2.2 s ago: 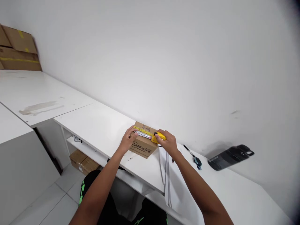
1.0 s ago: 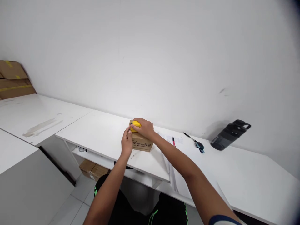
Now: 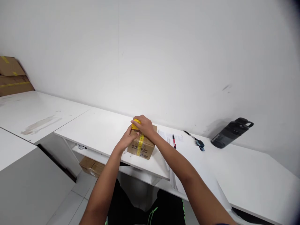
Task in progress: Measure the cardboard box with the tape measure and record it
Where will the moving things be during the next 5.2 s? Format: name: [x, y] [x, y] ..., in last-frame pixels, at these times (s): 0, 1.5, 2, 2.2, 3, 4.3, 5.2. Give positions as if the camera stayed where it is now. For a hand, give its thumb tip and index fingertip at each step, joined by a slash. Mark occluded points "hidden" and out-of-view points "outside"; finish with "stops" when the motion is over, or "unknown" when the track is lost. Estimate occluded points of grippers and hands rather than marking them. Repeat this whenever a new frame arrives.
small cardboard box with yellow tape: [142, 142] [143, 141] [143, 143] [142, 144] [140, 148] [141, 146] [138, 145]
yellow tape measure: [135, 124] [161, 133] [146, 126] [168, 121] [140, 131] [173, 138] [149, 133]
left hand: [139, 131]/[138, 123] [140, 133]/[136, 125] [140, 133]/[138, 124] [132, 142]/[129, 132] [133, 139]/[129, 131] [131, 136]/[130, 130] [131, 135]/[130, 128]
right hand: [133, 121]/[133, 120] [154, 128]/[153, 126] [139, 128]/[140, 118] [158, 121]/[165, 112] [134, 132]/[132, 119] [165, 142]/[165, 129] [135, 136]/[134, 121]

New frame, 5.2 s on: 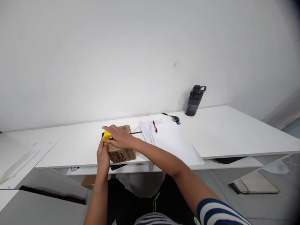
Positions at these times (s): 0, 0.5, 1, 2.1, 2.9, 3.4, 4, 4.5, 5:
small cardboard box with yellow tape: [121, 146] [121, 131] [122, 116] stops
yellow tape measure: [107, 136] [155, 130] [143, 134] stops
red pen: [155, 126] [155, 126] [155, 126] hidden [158, 122] [158, 122] [159, 122] [159, 122] [155, 127]
left hand: [106, 142]/[105, 135] [109, 131]/[114, 127] [116, 112]/[112, 108] [153, 133]/[155, 132] [153, 132]/[155, 132] unknown
right hand: [107, 141]/[101, 128] [151, 131]/[156, 126] [145, 129]/[144, 128] unknown

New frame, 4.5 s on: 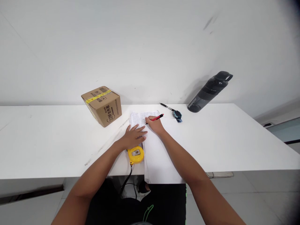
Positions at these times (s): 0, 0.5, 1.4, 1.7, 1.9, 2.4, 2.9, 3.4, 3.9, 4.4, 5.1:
small cardboard box with yellow tape: [103, 106] [103, 106] [93, 120] [90, 150] [87, 155] [92, 151] [95, 155] [97, 151] [96, 154] [92, 153] [103, 157]
yellow tape measure: [136, 154] [136, 154] [130, 170] [125, 175] [117, 155] [45, 167] outside [92, 173] outside [25, 151] [21, 221]
red pen: [156, 119] [148, 125] stops
left hand: [146, 137]/[149, 133] [142, 133]/[146, 133] [93, 130]/[91, 112] [79, 170]/[73, 142] [41, 167]/[45, 142] [58, 161]/[57, 143] [59, 158]/[58, 142] [62, 155]/[64, 139] [64, 166]/[52, 153] [51, 145]/[63, 144] [72, 146]/[81, 139]
right hand: [146, 118]/[148, 124] [147, 119]/[145, 118] [126, 168]/[134, 154] [129, 168]/[131, 147] [123, 149]/[127, 128] [91, 146]/[81, 128] [59, 158]/[32, 134] [120, 152]/[111, 122] [43, 160]/[30, 129] [58, 133]/[63, 116] [90, 162]/[85, 146]

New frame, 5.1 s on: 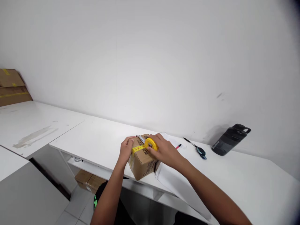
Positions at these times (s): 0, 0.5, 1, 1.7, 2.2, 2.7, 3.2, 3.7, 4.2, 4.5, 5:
small cardboard box with yellow tape: [142, 158] [144, 158] [143, 156] [119, 159] [127, 160] [132, 157] [135, 161] [135, 156] [135, 159] stops
yellow tape measure: [150, 144] [157, 150] [145, 132] [125, 143] [116, 143] [138, 145] [132, 142] [164, 154] [135, 143] [131, 141] [142, 143]
left hand: [133, 140]/[136, 138] [134, 140]/[136, 138] [128, 142]/[131, 139] [106, 147]/[110, 150] [116, 149]/[116, 142] [120, 147]/[120, 141] [124, 146]/[125, 141] stops
right hand: [150, 148]/[148, 139] [157, 154]/[155, 143] [144, 132]/[143, 124] [127, 146]/[126, 135] [117, 145]/[113, 138] [139, 147]/[132, 140] [133, 145]/[128, 141] [164, 157]/[156, 150] [135, 146]/[130, 135] [129, 143]/[126, 130] [138, 144]/[138, 133]

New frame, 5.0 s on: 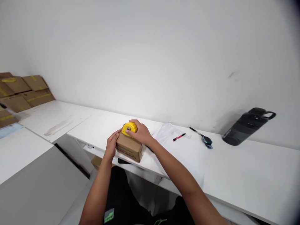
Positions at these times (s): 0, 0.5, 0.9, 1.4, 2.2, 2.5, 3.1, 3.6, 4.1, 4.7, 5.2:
small cardboard box with yellow tape: [131, 146] [126, 135] [130, 122] [132, 120] stops
yellow tape measure: [129, 129] [191, 172] [204, 167] [221, 160] [216, 156] stops
red pen: [179, 137] [179, 137] [179, 137] [179, 137] [173, 135] [175, 136] stops
left hand: [118, 134]/[120, 130] [115, 135]/[115, 130] [119, 119]/[118, 116] [169, 143]/[171, 137] [166, 143]/[164, 134] stops
right hand: [128, 131]/[129, 121] [194, 166]/[181, 160] [201, 175]/[209, 164] [216, 162]/[227, 165] [173, 130]/[171, 130] [167, 130]/[166, 135] [165, 132]/[166, 137] [165, 132]/[165, 136] stops

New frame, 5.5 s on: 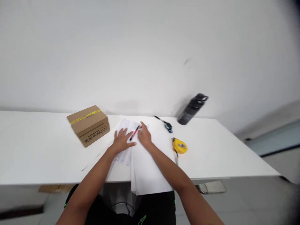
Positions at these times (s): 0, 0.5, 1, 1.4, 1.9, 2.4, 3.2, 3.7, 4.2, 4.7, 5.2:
small cardboard box with yellow tape: [89, 126] [89, 126] [90, 131] [86, 158] [92, 165] [92, 158] [94, 164] [96, 160] [95, 160] [85, 160] [73, 180]
yellow tape measure: [180, 146] [179, 146] [176, 147] [170, 145] [56, 155] [111, 148] [72, 131] [91, 156] [94, 151] [90, 130] [31, 175]
left hand: [136, 144]/[132, 132] [117, 138]/[117, 130] [92, 142]/[93, 122] [80, 167]/[83, 149] [71, 163]/[63, 148] [72, 160]/[67, 148] [65, 151]/[60, 141] [79, 141]/[81, 129] [79, 140]/[84, 136] [54, 152]/[60, 146] [14, 190]/[38, 167]
right hand: [139, 130]/[139, 122] [180, 145]/[189, 145] [173, 149]/[179, 146] [163, 150]/[174, 136] [68, 156]/[52, 145] [118, 149]/[109, 137] [72, 134]/[78, 120] [92, 159]/[92, 140] [94, 154]/[96, 136] [93, 132]/[95, 115] [47, 171]/[32, 156]

